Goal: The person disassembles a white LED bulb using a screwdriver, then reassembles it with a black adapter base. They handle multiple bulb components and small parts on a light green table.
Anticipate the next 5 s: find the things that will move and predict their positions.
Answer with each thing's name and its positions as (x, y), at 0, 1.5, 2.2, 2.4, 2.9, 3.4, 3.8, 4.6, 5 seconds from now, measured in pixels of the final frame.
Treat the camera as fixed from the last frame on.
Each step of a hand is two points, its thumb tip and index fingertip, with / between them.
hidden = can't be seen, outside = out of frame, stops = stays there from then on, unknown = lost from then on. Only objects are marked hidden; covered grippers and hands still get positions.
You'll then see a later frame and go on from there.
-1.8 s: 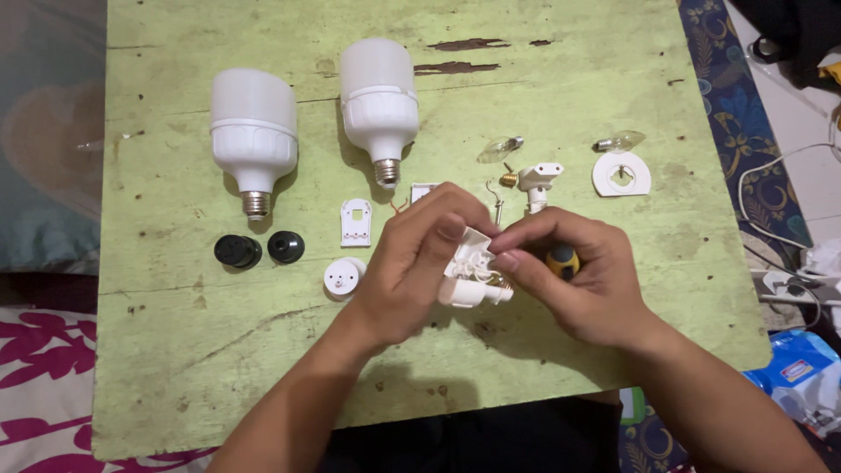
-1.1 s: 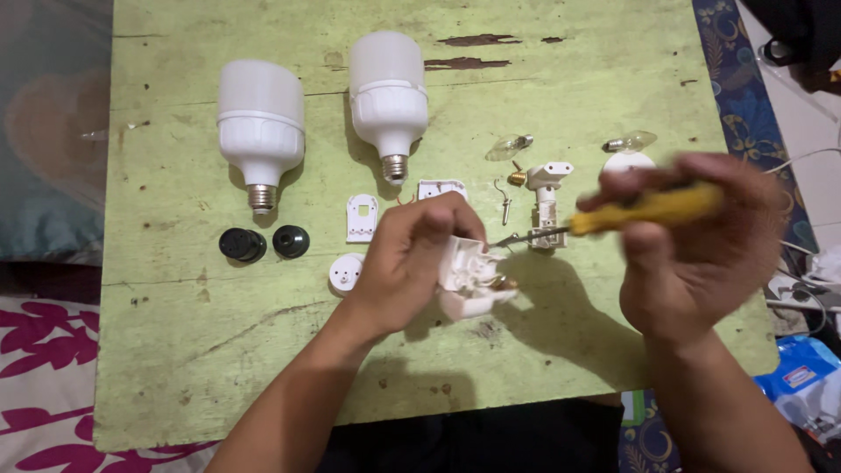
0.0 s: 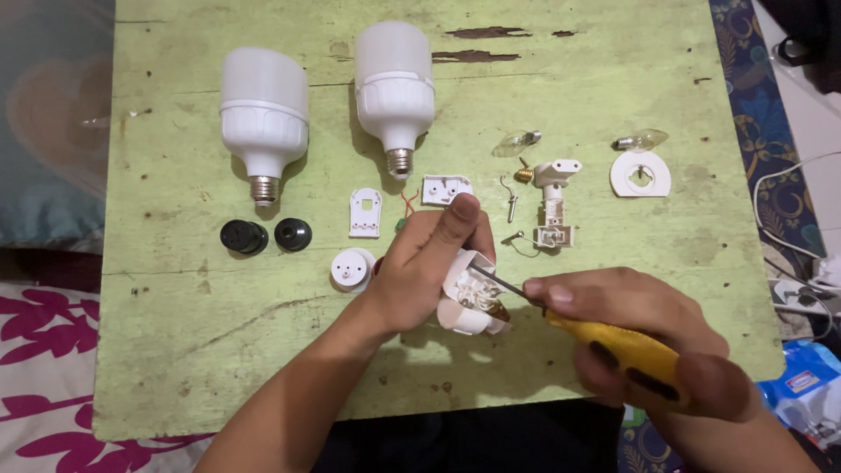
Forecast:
yellow-handled screwdriver: (605, 344) (604, 315) (600, 319) (600, 312) (600, 331) (608, 314) (598, 315) (601, 372) (594, 378)
right hand: (605, 360)/(582, 279) (595, 359)/(691, 330) (569, 364)/(673, 339) (590, 342)/(685, 356) (594, 339)/(710, 349) (573, 333)/(697, 341) (585, 323)/(641, 293) (626, 390)/(596, 333) (590, 410)/(567, 342)

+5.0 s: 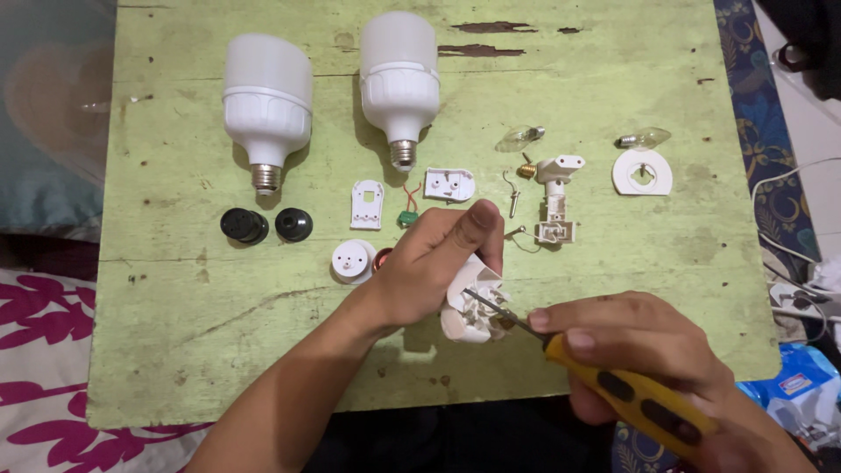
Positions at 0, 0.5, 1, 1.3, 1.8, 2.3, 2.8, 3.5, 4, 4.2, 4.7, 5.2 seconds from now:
yellow-handled screwdriver: (605, 376) (602, 373) (602, 380) (585, 388) (580, 389) (552, 377) (554, 365) (567, 364) (579, 352) (572, 346) (581, 353) (586, 340)
white plastic plug housing shell: (472, 281) (474, 282) (474, 282) (472, 281) (473, 281) (464, 269) (463, 266) (464, 266) stops
white housing half with brass socket: (474, 325) (477, 325) (477, 328) (474, 328) (474, 326) (471, 312) (471, 309) (471, 308) (474, 310) stops
left hand: (483, 207)/(490, 278) (486, 207)/(488, 278) (488, 205)/(490, 282) (483, 203)/(485, 281) (481, 201)/(483, 281) (465, 190)/(477, 268) (459, 183)/(475, 263) (461, 183)/(477, 262) (472, 185)/(483, 264) stops
right hand: (600, 407)/(577, 340) (637, 377)/(575, 327) (614, 385)/(568, 339) (565, 395)/(578, 345) (556, 408)/(575, 357) (586, 439)/(563, 376) (603, 441)/(594, 366) (543, 387)/(634, 353) (556, 368)/(689, 426) (564, 399)/(632, 402) (599, 379)/(625, 306) (586, 384)/(649, 369)

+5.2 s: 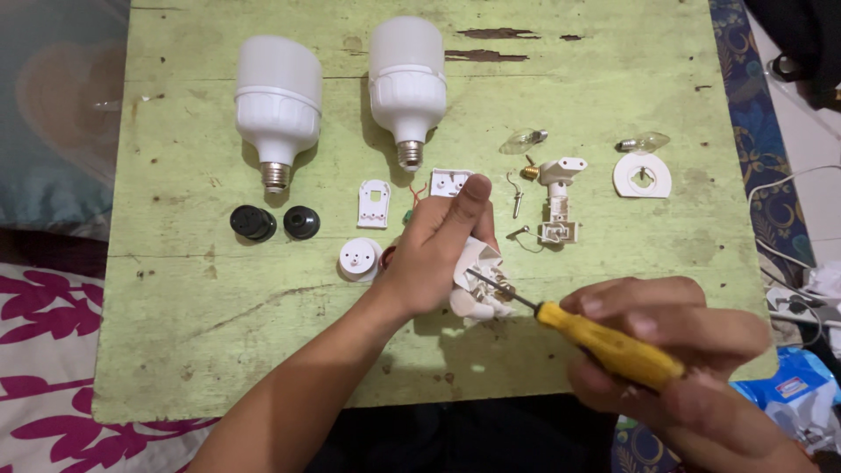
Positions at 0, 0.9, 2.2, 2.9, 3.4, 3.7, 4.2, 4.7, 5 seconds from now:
yellow-handled screwdriver: (589, 335) (584, 346) (620, 320) (601, 316) (643, 266) (553, 273) (610, 283) (612, 282) (604, 282)
white plastic plug housing shell: (474, 264) (475, 266) (473, 260) (475, 263) (485, 246) (490, 253) (533, 218) stops
white housing half with brass socket: (481, 304) (481, 306) (483, 299) (486, 301) (504, 266) (513, 270) (554, 245) stops
left hand: (475, 183)/(486, 262) (479, 186)/(488, 262) (472, 175)/(483, 252) (474, 179)/(486, 254) (487, 192)/(476, 193) (522, 222)/(479, 202) (523, 233)/(527, 182) (514, 220)/(485, 193) (509, 218)/(501, 193)
right hand: (588, 380)/(651, 361) (570, 354)/(619, 337) (659, 361)/(658, 290) (618, 341)/(642, 279) (599, 277)/(668, 196) (492, 276)/(516, 220) (514, 252)/(568, 200) (514, 251)/(575, 201) (511, 253)/(568, 198)

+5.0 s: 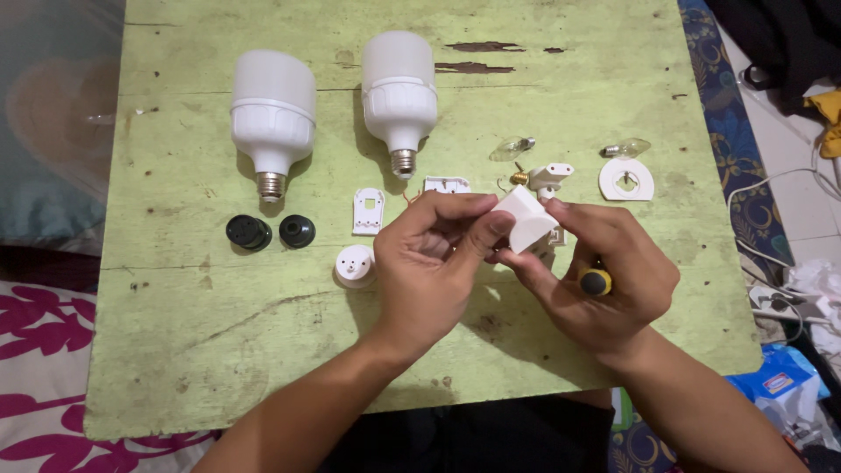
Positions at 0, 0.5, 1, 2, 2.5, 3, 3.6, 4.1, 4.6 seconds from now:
yellow-handled screwdriver: (594, 280) (584, 272) (563, 259) (591, 263) (626, 281) (728, 257) (713, 247) (785, 273) (712, 362)
white plastic plug housing shell: (524, 218) (499, 188) (505, 194) (477, 175) (464, 164) (477, 178) (508, 220) (567, 281) (603, 321)
white housing half with brass socket: (545, 243) (521, 228) (531, 231) (557, 221) (601, 230) (703, 211) (673, 214) (682, 211) (682, 211)
left hand: (502, 221)/(494, 198) (467, 188)/(465, 190) (477, 198)/(470, 184) (448, 171)/(459, 149) (424, 155)/(448, 137) (442, 165)/(463, 145) (486, 206)/(492, 185) (543, 282)/(554, 256) (565, 316)/(586, 299)
right hand: (505, 255)/(557, 200) (511, 239)/(554, 206) (494, 241)/(539, 194) (523, 233)/(563, 192) (562, 251)/(616, 212) (666, 212)/(715, 187) (669, 243)/(686, 211) (720, 252)/(750, 223) (619, 364)/(666, 279)

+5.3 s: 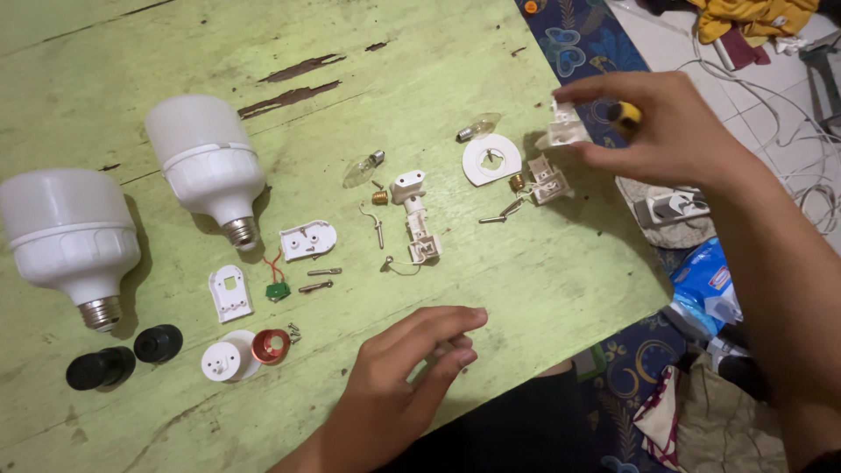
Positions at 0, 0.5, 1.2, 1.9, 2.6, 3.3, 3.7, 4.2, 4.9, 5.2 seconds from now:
yellow-handled screwdriver: (624, 116) (585, 115) (576, 254) (535, 454) outside (447, 458) (441, 454) (437, 452) (428, 443) (428, 440)
white plastic plug housing shell: (566, 126) (534, 130) (549, 140) stops
left hand: (470, 358)/(481, 322) (470, 362)/(479, 329) (474, 364)/(480, 338) (459, 429)/(462, 398) (370, 445)/(361, 436) (365, 431)/(356, 423) (366, 432)/(356, 423) (362, 428)/(352, 420) stops
right hand: (576, 153)/(559, 96) (556, 150)/(528, 96) (561, 245)/(567, 218) (482, 347)/(473, 305) (441, 354)/(429, 329) (435, 346)/(434, 319) (436, 343)/(433, 316) (434, 344)/(432, 317) stops

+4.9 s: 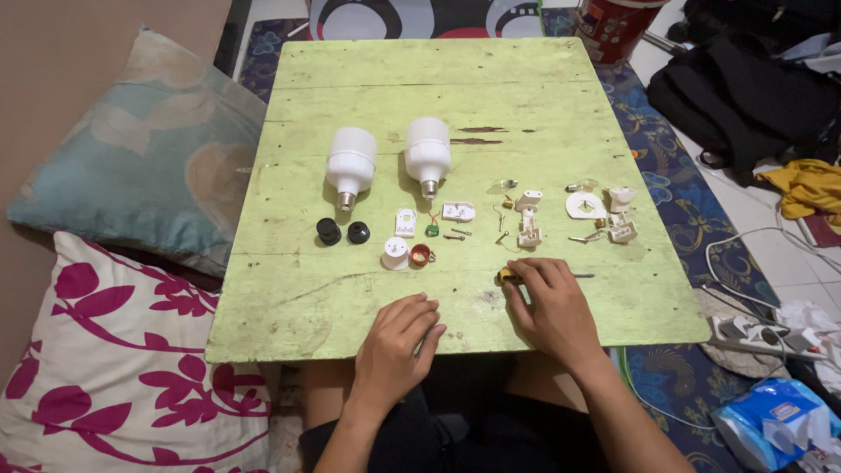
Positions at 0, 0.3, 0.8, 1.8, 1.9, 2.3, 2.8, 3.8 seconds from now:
yellow-handled screwdriver: (513, 275) (513, 274) (504, 267) (491, 145) stops
left hand: (440, 327)/(437, 316) (440, 327)/(436, 316) (436, 324)/(433, 311) (303, 169)/(306, 165) (297, 173)/(304, 174) (285, 178)/(291, 180) (274, 177)/(279, 178) (320, 245)/(317, 219)
right hand: (508, 288)/(512, 265) (508, 288)/(513, 265) (505, 285)/(510, 260) (443, 268)/(441, 245) (446, 272)/(444, 252) (446, 285)/(440, 277) (427, 294)/(410, 282) (361, 234)/(361, 210)

